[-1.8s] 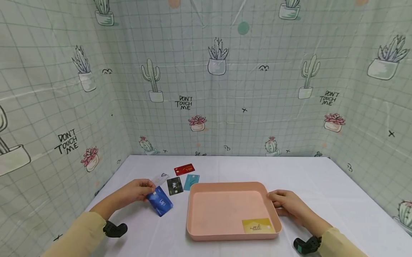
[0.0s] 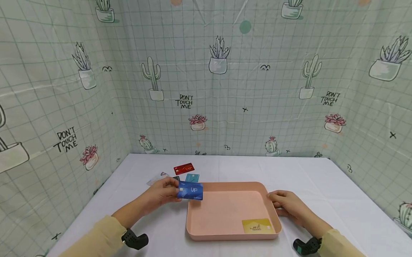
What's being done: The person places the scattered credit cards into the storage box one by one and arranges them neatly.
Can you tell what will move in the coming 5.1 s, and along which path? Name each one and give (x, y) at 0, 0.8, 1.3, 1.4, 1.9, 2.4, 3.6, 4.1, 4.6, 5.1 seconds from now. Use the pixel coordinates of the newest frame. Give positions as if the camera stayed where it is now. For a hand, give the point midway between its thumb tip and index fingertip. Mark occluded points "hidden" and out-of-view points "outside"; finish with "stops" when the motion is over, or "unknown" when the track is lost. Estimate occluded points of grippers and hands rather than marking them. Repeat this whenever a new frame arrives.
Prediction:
dark blue VIP card: (190, 191) (197, 195) (199, 195) (199, 195) (202, 194) (208, 194) (212, 199) (213, 202) (218, 205) (223, 208)
left hand: (182, 187) (190, 187) (192, 189) (192, 189) (194, 189) (200, 188) (206, 191) (207, 194) (210, 199) (217, 201)

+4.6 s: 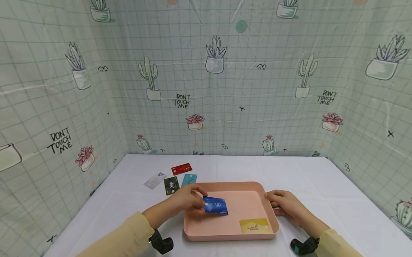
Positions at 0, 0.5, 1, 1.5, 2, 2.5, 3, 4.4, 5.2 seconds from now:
dark blue VIP card: (215, 206) (220, 208) (228, 208) (235, 209) (242, 211) (249, 211) stops
left hand: (208, 199) (214, 201) (221, 201) (226, 201) (232, 200) (239, 201) (243, 203) (240, 204) (231, 193)

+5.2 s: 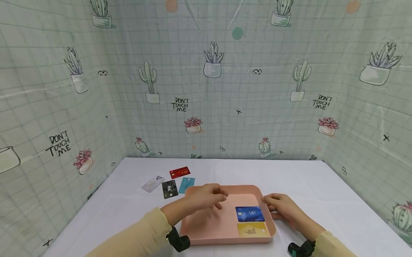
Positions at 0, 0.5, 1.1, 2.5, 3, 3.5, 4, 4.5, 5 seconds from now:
left hand: (228, 196) (216, 186) (199, 178) (174, 181) (174, 185) (173, 184) (170, 181) (169, 176) (170, 172)

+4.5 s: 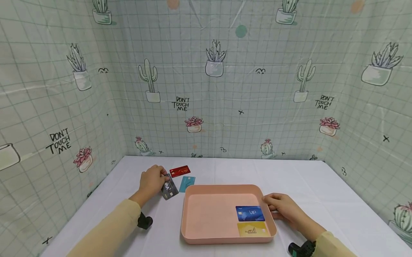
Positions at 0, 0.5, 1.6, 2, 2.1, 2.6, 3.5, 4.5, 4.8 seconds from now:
black VIP card: (169, 187) (172, 185) (194, 174) (202, 180) (204, 181) (209, 210) (211, 214) (215, 211) (213, 210)
left hand: (169, 176) (171, 172) (185, 170) (193, 175) (195, 176) (202, 182) (215, 210) (211, 217) (210, 215)

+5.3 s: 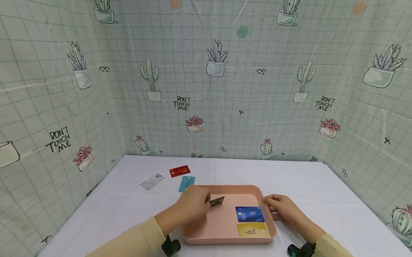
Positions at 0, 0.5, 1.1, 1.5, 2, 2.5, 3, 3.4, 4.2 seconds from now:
black VIP card: (215, 202) (212, 199) (213, 193) (221, 197) (224, 197) (227, 198) (231, 198) (236, 197) (245, 200)
left hand: (210, 203) (206, 198) (212, 193) (217, 195) (220, 195) (220, 193) (221, 189) (227, 189) (237, 193)

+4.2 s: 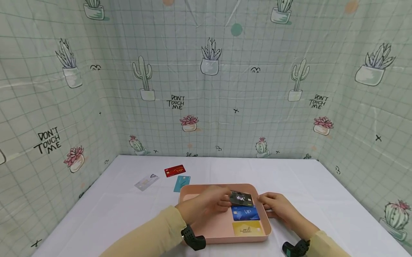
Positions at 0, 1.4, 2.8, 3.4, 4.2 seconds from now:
left hand: (232, 192) (243, 209) (195, 175) (182, 180) (178, 185)

